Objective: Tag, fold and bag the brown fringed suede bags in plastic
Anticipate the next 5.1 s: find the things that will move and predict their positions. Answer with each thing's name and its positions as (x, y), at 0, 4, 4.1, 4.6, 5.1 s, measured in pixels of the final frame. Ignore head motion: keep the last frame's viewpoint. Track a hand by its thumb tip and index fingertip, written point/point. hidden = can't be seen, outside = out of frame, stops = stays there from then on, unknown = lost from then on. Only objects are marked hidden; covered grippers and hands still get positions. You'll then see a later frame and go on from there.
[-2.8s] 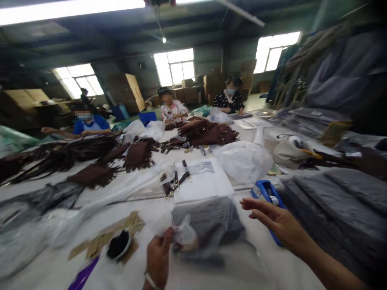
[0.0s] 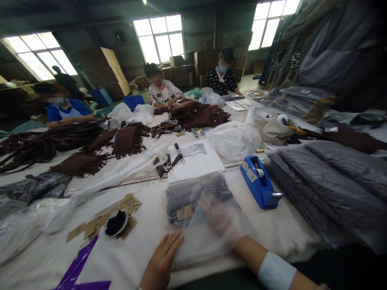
brown fringed suede bag: (198, 199) (196, 209) stops
right hand: (208, 207)/(201, 201) (258, 234)/(247, 217) (259, 234)/(249, 216) (242, 235)/(230, 234) (265, 256)/(242, 233)

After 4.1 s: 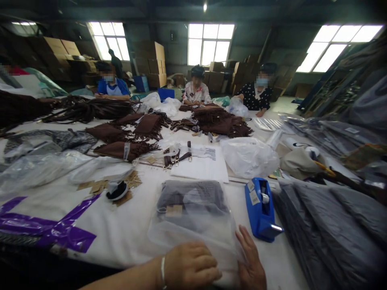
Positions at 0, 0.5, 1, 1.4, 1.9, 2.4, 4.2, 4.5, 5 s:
brown fringed suede bag: (191, 201) (191, 201) (191, 201) (191, 201) (186, 216) (189, 216) (183, 215) (180, 216) (179, 217)
translucent plastic packaging bag: (192, 222) (189, 218) (190, 223) (190, 225) (191, 226) (191, 225) (188, 223) (186, 224) (185, 225)
left hand: (211, 271)/(224, 264) (144, 251)/(167, 234) (143, 245)/(157, 235) (149, 218)/(150, 222) (181, 223)/(178, 218) (184, 223)/(181, 220) (189, 218)/(185, 221) (189, 220)/(185, 222) (183, 224)/(180, 224)
right hand: (242, 257)/(237, 233) (223, 250)/(211, 243) (240, 280)/(224, 247) (230, 239)/(228, 238) (225, 236)/(224, 240) (225, 235)/(224, 239) unknown

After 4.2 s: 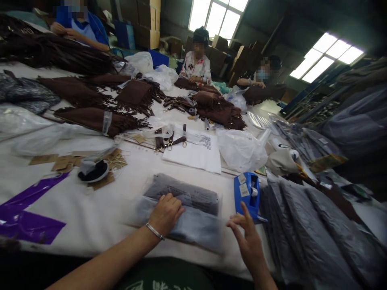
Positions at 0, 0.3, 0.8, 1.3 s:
left hand: (183, 209)/(179, 212) (182, 210)/(179, 213) (177, 215)/(173, 215) (157, 205)/(155, 205)

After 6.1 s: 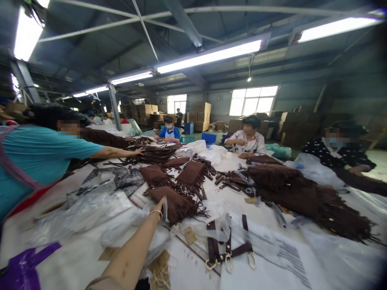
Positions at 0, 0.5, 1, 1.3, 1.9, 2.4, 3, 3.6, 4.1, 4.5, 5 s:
brown fringed suede bag: hidden (171, 172) outside outside outside outside outside outside outside outside outside

